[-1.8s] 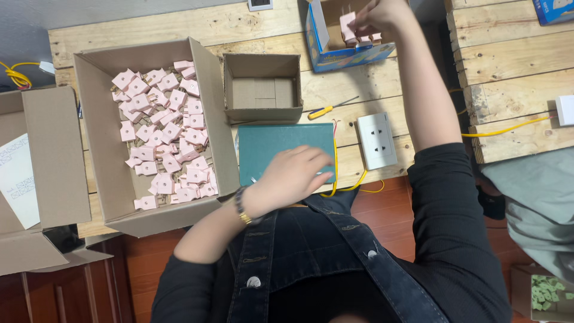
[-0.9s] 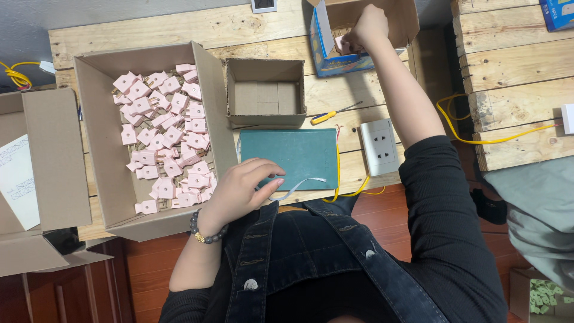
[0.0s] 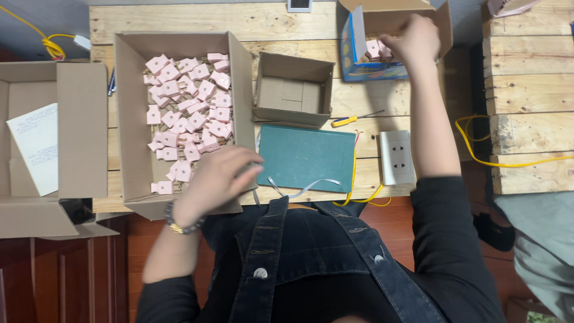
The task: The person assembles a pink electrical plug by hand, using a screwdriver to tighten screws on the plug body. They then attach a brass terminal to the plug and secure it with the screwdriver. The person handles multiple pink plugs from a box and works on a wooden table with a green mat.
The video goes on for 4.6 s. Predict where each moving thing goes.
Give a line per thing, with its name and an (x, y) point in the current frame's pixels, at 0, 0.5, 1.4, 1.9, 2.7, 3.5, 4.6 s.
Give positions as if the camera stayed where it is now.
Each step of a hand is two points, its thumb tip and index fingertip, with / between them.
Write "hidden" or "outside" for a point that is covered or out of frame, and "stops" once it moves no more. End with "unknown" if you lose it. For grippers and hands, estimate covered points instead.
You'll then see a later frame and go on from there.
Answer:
pink electrical plug: (199, 72) (199, 72) (199, 78) (333, 167) (368, 162) (332, 155) (314, 147)
yellow and blue screwdriver: (352, 119) (352, 119) (352, 119) (352, 119) (362, 117) (266, 172) (272, 189)
left hand: (262, 170)/(262, 163) (192, 80)/(196, 78) (208, 75)/(185, 79) (340, 175)/(328, 158) (355, 116)/(354, 113) (272, 199)/(270, 186) (272, 200)/(270, 193)
right hand: (381, 36)/(402, 29) (361, 188)/(360, 191) (334, 177)/(332, 175) (338, 175)/(336, 144) (375, 168)/(363, 149) (342, 155)/(329, 149) (325, 148)/(314, 144)

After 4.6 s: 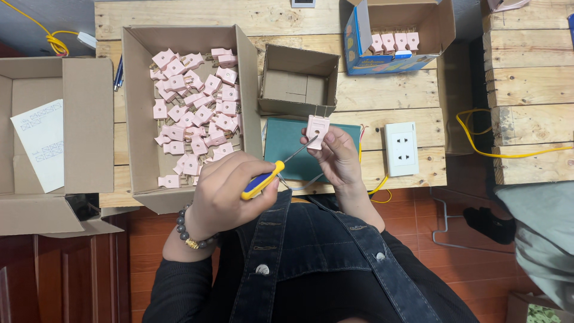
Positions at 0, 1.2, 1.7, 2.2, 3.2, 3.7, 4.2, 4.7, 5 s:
pink electrical plug: (317, 131) (320, 128) (321, 129) (320, 133) (339, 128) (338, 125) (342, 122) (351, 121) (359, 120)
yellow and blue screwdriver: (277, 168) (296, 168) (297, 166) (300, 167) (304, 152) (317, 152) (319, 150) (326, 151) (320, 152)
left hand: (278, 177)/(276, 169) (302, 177)/(292, 170) (302, 178)/(291, 171) (304, 181)/(293, 176) (296, 161)/(301, 154) (312, 164)/(316, 150) (319, 166)/(318, 154) (313, 163)/(318, 153) (322, 162)/(310, 147)
right hand: (327, 134)/(316, 130) (327, 133)/(319, 124) (326, 135)/(320, 126) (322, 135)/(320, 129) (338, 133)/(343, 123) (329, 136)/(340, 126) (335, 131)/(345, 122) (343, 129)/(354, 121) (350, 129)/(361, 122)

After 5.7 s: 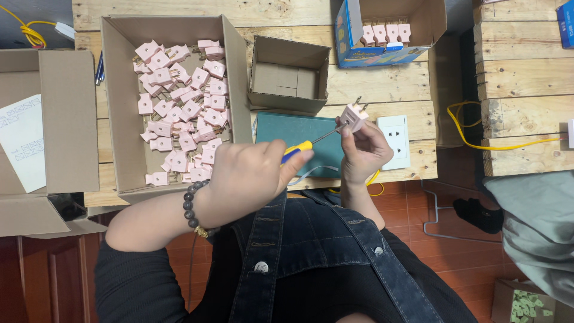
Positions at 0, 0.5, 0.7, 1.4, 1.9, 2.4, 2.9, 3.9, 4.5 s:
pink electrical plug: (352, 118) (348, 116) (346, 116) (339, 117) (337, 117) (333, 116) stops
left hand: (308, 158)/(273, 159) (315, 166)/(273, 163) (297, 158)/(298, 140) (320, 163)/(294, 155) (321, 164)/(287, 164) (321, 165)/(288, 152) (301, 155)/(295, 161) (293, 149)/(305, 142) (330, 159)/(284, 164)
right hand: (342, 128)/(355, 121) (338, 126)/(349, 119) (341, 125)/(349, 118) (336, 127)/(341, 119) (334, 126)/(338, 119) (331, 125)/(334, 118) stops

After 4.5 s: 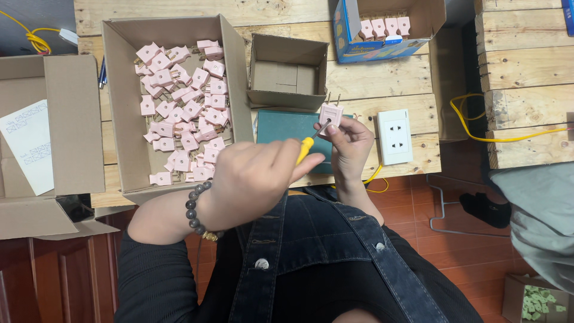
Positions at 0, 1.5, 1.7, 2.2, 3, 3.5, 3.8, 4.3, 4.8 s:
pink electrical plug: (330, 118) (333, 114) (331, 114) (334, 113) (330, 113) (329, 113) (331, 113) (326, 98) (293, 58)
yellow and blue screwdriver: (307, 144) (307, 139) (312, 141) (311, 142) (290, 129) (298, 139) (291, 135) (241, 132) (216, 138)
left hand: (328, 159)/(282, 165) (326, 161)/(274, 161) (298, 144)/(303, 141) (305, 144)/(308, 129) (304, 130)/(263, 142) (308, 150)/(276, 152) (297, 139)/(263, 151) (234, 127)/(237, 140) (204, 134)/(207, 143)
right hand: (328, 126)/(331, 118) (332, 122)/(332, 115) (330, 122)/(332, 115) (333, 121)/(336, 114) (329, 120)/(330, 115) (327, 120)/(329, 115) (328, 119)/(332, 113) (333, 105)/(327, 101) (290, 68)/(294, 55)

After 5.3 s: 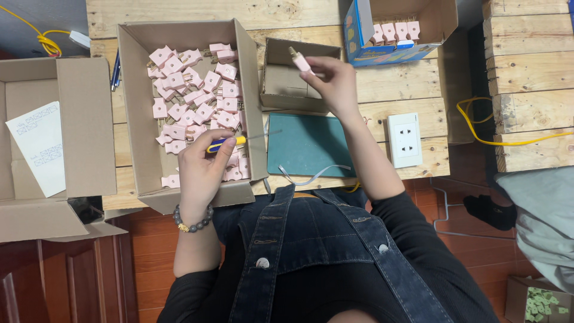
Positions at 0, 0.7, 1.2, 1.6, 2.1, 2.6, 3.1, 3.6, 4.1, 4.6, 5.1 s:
pink electrical plug: (302, 64) (324, 92) (326, 96) (326, 94) (330, 93) (326, 95) (327, 94) (329, 94) (327, 93) (331, 91) (334, 88)
yellow and blue screwdriver: (238, 141) (294, 129) (296, 131) (299, 132) (304, 130) (306, 127) (301, 124) (297, 121) (295, 120) (295, 118) (297, 112)
left hand: (232, 140)/(232, 138) (293, 145)/(292, 130) (297, 143)/(286, 133) (298, 147)/(297, 137) (304, 150)/(286, 138) (306, 146)/(301, 130) (296, 145)/(293, 128) (295, 140)/(286, 113) (303, 137)/(287, 109) (308, 137)/(279, 110) (309, 134)/(284, 91)
right hand: (300, 74)/(304, 59) (332, 98)/(321, 91) (334, 101)/(324, 92) (334, 102)/(326, 92) (336, 101)/(330, 92) (332, 102)/(327, 96) (332, 102)/(330, 92) (333, 102)/(331, 92) (331, 99)/(332, 91) (334, 98)/(335, 90) (337, 95)/(338, 86)

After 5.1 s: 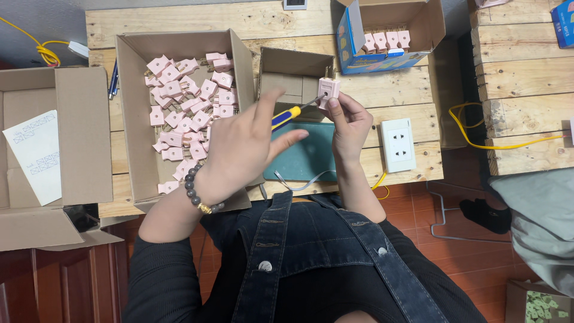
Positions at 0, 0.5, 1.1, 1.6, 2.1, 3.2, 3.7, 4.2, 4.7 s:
pink electrical plug: (328, 92) (326, 92) (322, 75) (298, 71) (293, 72) (321, 108) (329, 137) (331, 140) (332, 136)
yellow and blue screwdriver: (292, 113) (292, 113) (266, 94) (243, 105) (237, 102) (214, 135) (225, 134) stops
left hand: (305, 135)/(280, 94) (302, 133)/(276, 91) (265, 93)/(249, 117) (240, 103)/(219, 131) (231, 100)/(216, 126) (214, 142)/(204, 131) (331, 155)/(333, 120) (334, 155)/(337, 126) (298, 144)/(297, 115)
right hand: (331, 99)/(332, 91) (331, 99)/(331, 91) (324, 81)/(327, 73) (295, 83)/(299, 66) (300, 68)/(297, 74) (330, 111)/(317, 100) (337, 136)/(324, 128) (335, 140)/(322, 136) (340, 137)/(330, 133)

